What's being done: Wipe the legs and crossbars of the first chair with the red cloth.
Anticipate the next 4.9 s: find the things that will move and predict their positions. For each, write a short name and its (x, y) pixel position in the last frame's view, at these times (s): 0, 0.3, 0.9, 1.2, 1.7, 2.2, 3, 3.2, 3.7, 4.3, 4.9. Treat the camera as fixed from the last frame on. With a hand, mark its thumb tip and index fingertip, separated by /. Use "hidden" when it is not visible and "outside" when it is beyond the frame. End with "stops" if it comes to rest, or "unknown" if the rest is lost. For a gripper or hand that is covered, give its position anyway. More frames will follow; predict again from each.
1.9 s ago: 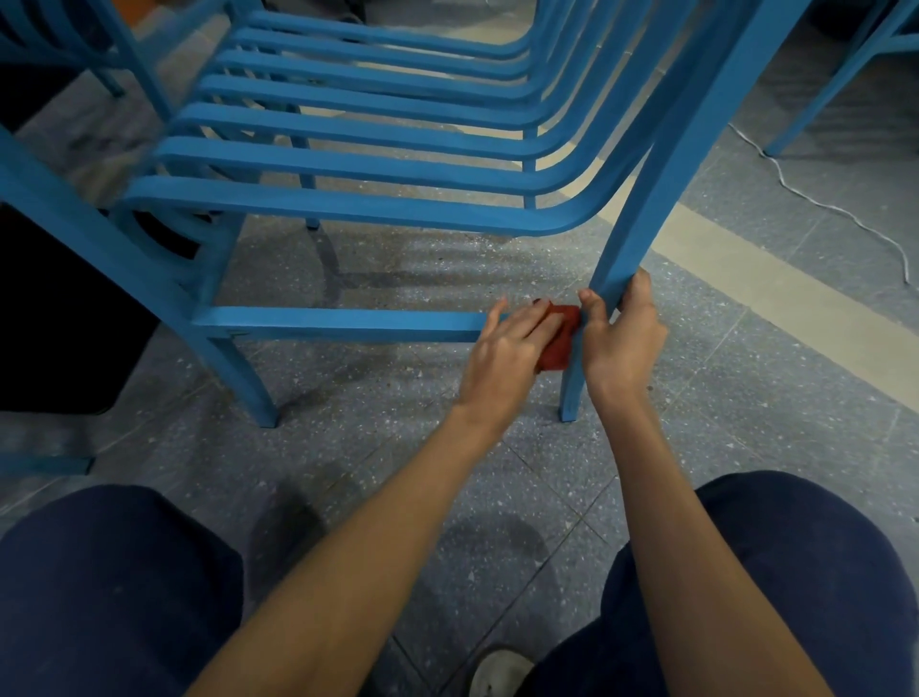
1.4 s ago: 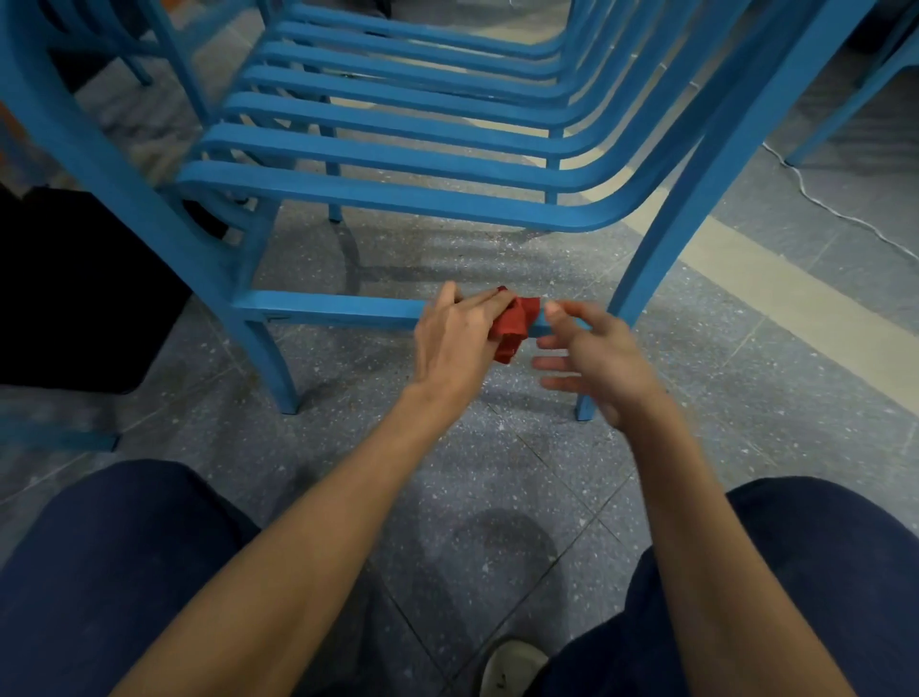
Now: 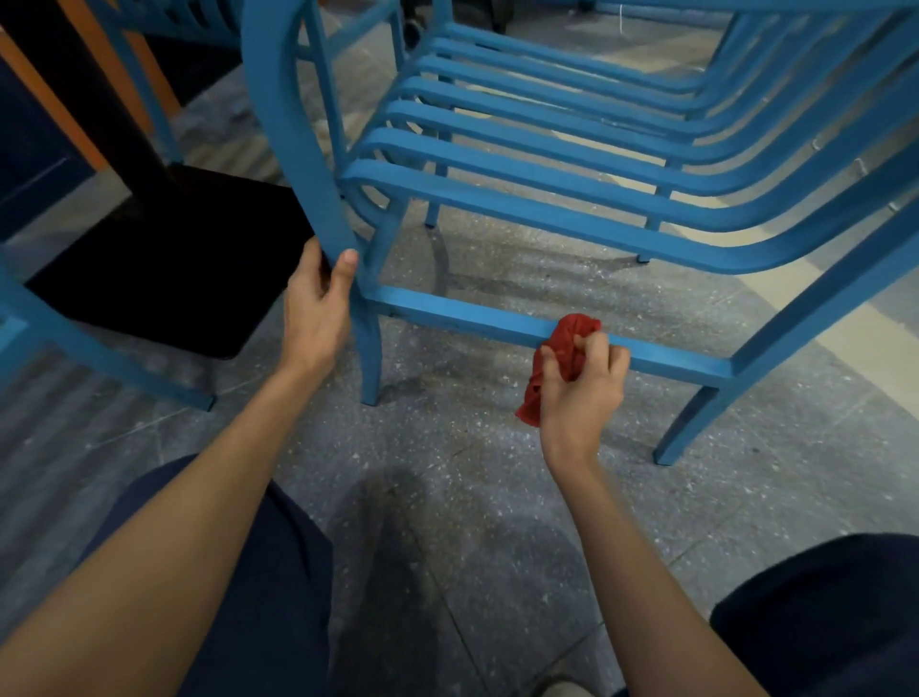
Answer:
red cloth: (561, 359) (471, 341) (439, 328) (484, 334) (389, 319) (387, 324) (371, 320) (373, 322) (393, 309) (507, 328) (607, 366)
right hand: (550, 350)/(569, 349) (461, 332)/(473, 329) (429, 330)/(437, 319) (466, 339)/(480, 329) (380, 331)/(388, 313) (395, 345)/(384, 325) (378, 328)/(375, 317) (387, 343)/(383, 327) (393, 307)/(382, 282) (494, 310)/(512, 299) (618, 335)/(618, 324)

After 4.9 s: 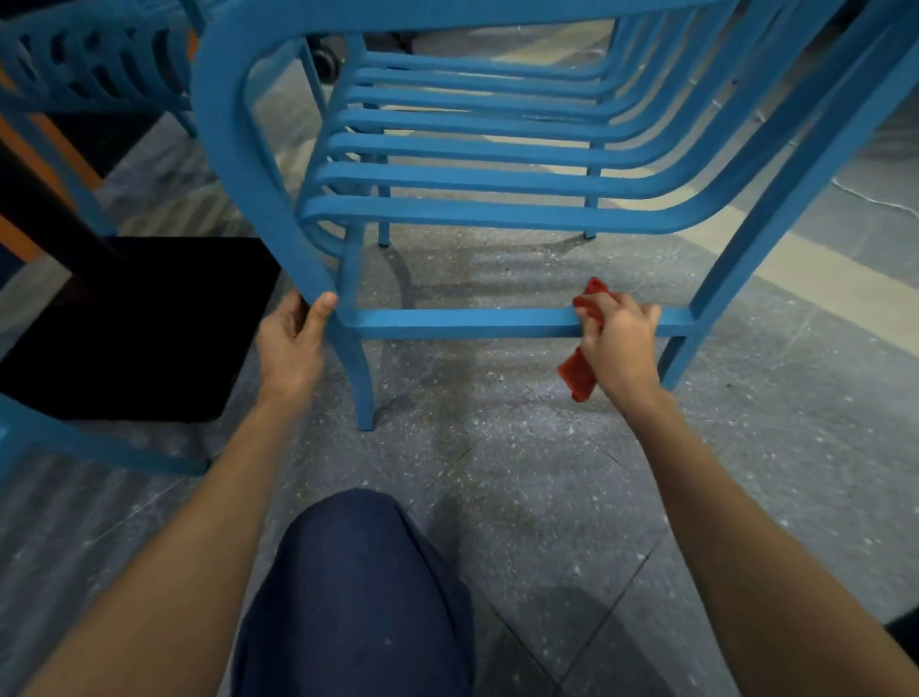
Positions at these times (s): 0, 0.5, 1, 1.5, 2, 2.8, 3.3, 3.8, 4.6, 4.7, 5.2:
red cloth: (586, 338) (605, 340) (653, 397) (685, 451) (656, 437) (657, 430) (661, 427) (658, 433) (662, 428) (668, 421) (675, 427)
left hand: (330, 292)/(332, 288) (451, 356)/(414, 366) (664, 314)/(646, 295) (685, 326)/(681, 316) (684, 321)/(678, 317) (685, 319)/(680, 311) (683, 320)/(677, 316) (688, 321)/(684, 313) (688, 319)/(687, 315) (688, 320)/(687, 317) (686, 321)/(681, 321)
right hand: (589, 308)/(586, 298) (607, 340)/(596, 315) (680, 366)/(682, 347) (718, 425)/(721, 416) (674, 404)/(667, 399) (667, 392)/(656, 389) (670, 390)/(659, 385) (673, 402)/(667, 396) (671, 389)/(663, 388) (674, 378)/(665, 377) (685, 391)/(675, 385)

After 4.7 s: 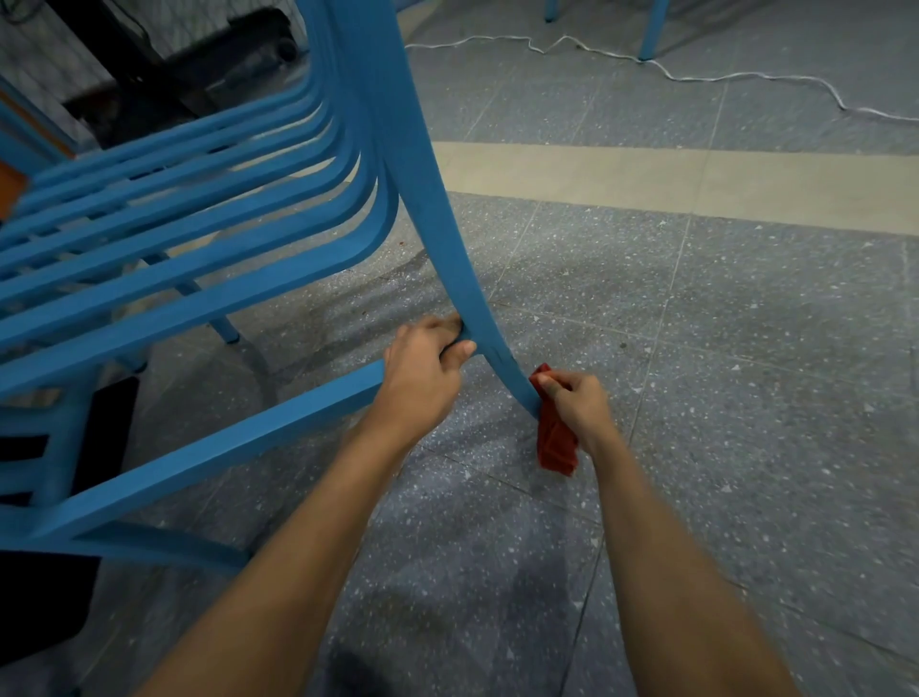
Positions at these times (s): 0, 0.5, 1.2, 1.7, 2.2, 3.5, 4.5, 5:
red cloth: (554, 427) (555, 436) (540, 425) (538, 409) (503, 365) (539, 430) (538, 447) (519, 424)
right hand: (540, 376)/(533, 377) (550, 390)/(538, 388) (542, 369)/(527, 370) (531, 358)/(519, 349) (508, 306)/(495, 293) (542, 380)/(531, 372) (563, 418)/(563, 412) (539, 411)/(545, 403)

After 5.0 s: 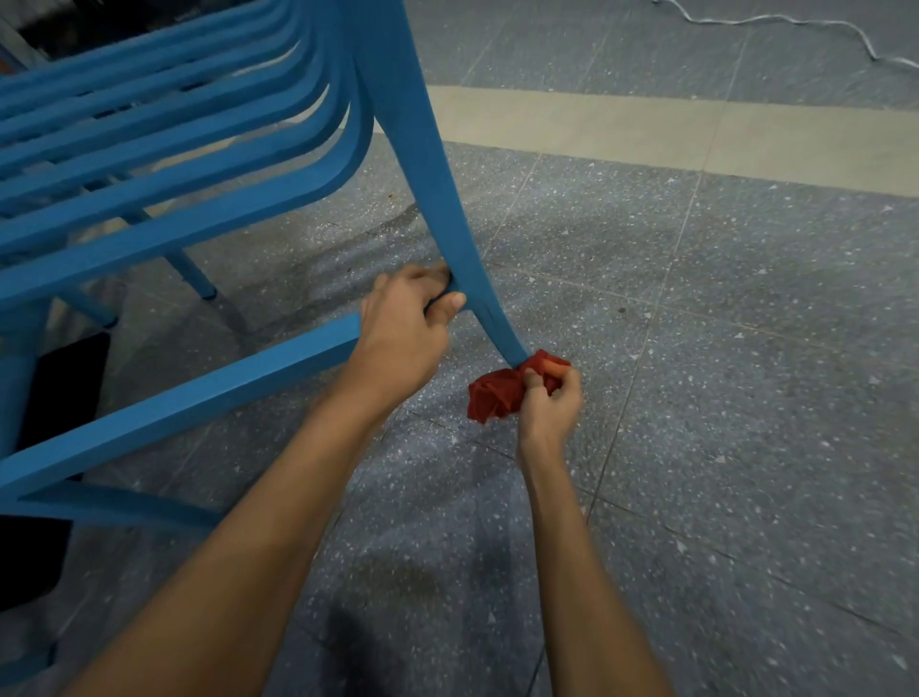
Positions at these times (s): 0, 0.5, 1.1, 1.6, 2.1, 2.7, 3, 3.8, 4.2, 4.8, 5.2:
red cloth: (510, 388) (507, 379) (509, 381) (510, 364) (512, 303) (501, 290) (517, 327) (525, 335) (507, 319) (539, 378) (526, 436)
left hand: (455, 289)/(462, 289) (456, 288)/(461, 278) (456, 291)/(464, 281) (455, 290)/(464, 273) (456, 290)/(461, 276) (458, 293)/(469, 277) (453, 296)/(463, 284) (452, 294)/(464, 281) (454, 296)/(468, 280) (453, 293)/(467, 284) (448, 393)/(461, 338)
right hand: (531, 376)/(538, 367) (529, 365)/(533, 353) (534, 367)/(537, 356) (512, 357)/(509, 351) (500, 317)/(495, 313) (488, 308)/(478, 300) (506, 343)/(501, 345) (513, 353)/(507, 353) (494, 332)/(483, 328) (540, 404)/(520, 385) (520, 403)/(519, 391)

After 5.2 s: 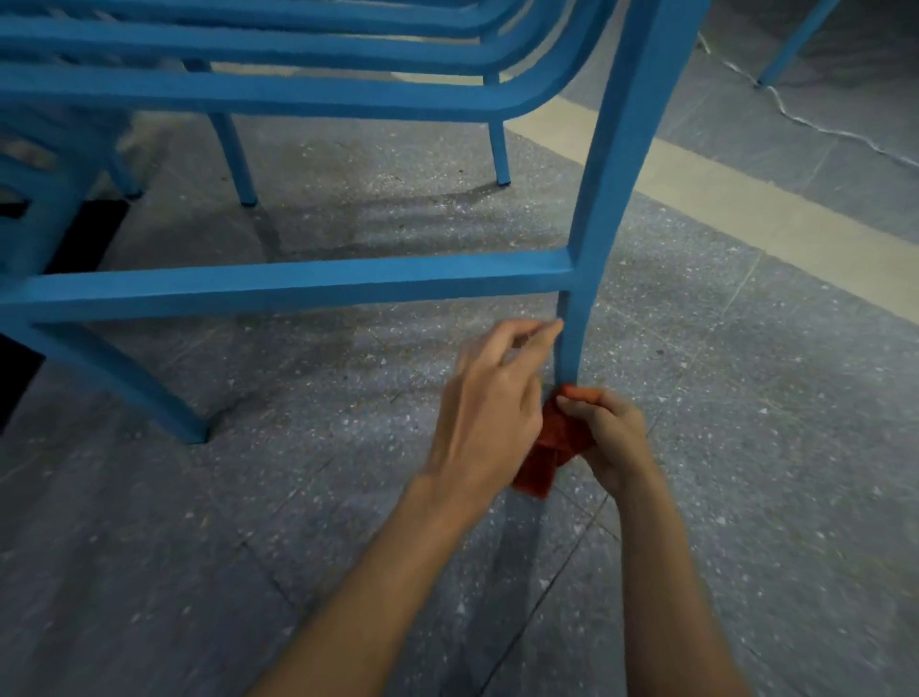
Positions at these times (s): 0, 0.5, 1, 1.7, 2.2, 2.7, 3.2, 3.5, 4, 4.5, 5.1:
red cloth: (553, 438) (528, 432) (547, 383) (551, 387) (547, 363) (560, 352) (554, 362) (564, 341) (560, 354) (559, 344) (567, 338)
left hand: (527, 365)/(556, 316) (529, 418)/(519, 402) (546, 381)/(546, 354) (553, 393)/(550, 360) (546, 360)/(549, 329) (556, 367)/(541, 316) (557, 373)/(549, 320) (561, 350)/(545, 300) (556, 365)/(545, 315) (552, 343)/(546, 313) (565, 346)/(549, 307)
right hand: (556, 405)/(560, 393) (573, 400)/(571, 393) (573, 373)/(561, 345) (577, 372)/(564, 348) (578, 373)/(562, 341) (567, 368)/(559, 352) (575, 369)/(559, 352) (574, 368)/(563, 367) (582, 287)/(563, 257) (580, 273)/(562, 259) (579, 275)/(563, 259)

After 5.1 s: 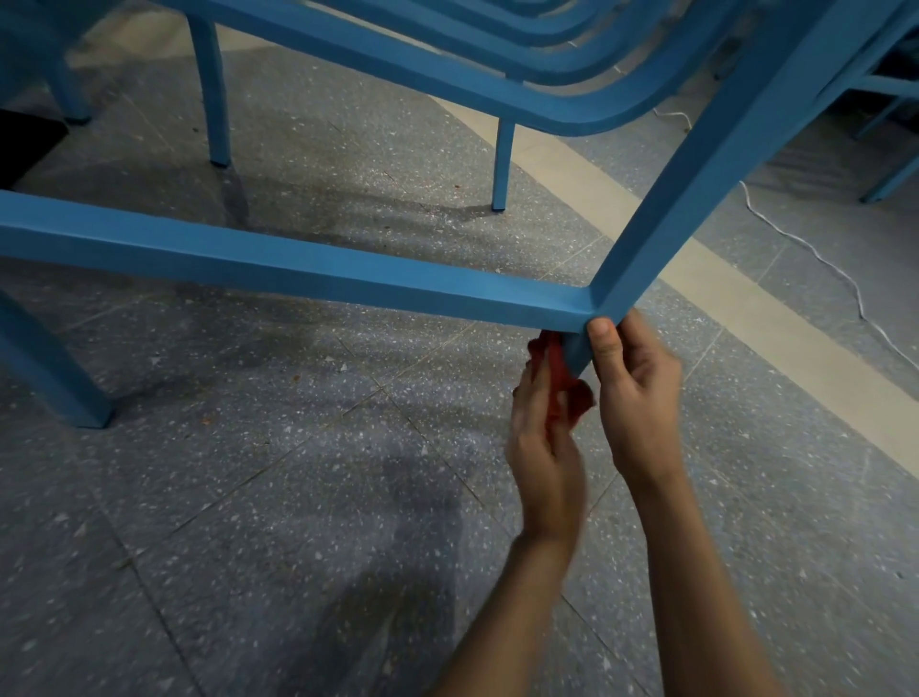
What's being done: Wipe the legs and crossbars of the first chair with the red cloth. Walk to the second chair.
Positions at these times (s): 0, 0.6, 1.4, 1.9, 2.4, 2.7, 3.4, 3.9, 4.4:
red cloth: (563, 382) (542, 380) (538, 417) (563, 385) (534, 408) (565, 376) hidden hidden hidden
left hand: (559, 390)/(550, 346) (540, 360)/(555, 350) (522, 413)/(537, 378) (549, 387)/(548, 336) (525, 370)/(537, 334) (547, 324)/(523, 275) unknown
right hand: (595, 320)/(579, 299) (594, 321)/(579, 299) (596, 322)/(582, 298) (593, 321)/(576, 308) (597, 327)/(580, 307) (591, 365)/(573, 392) unknown

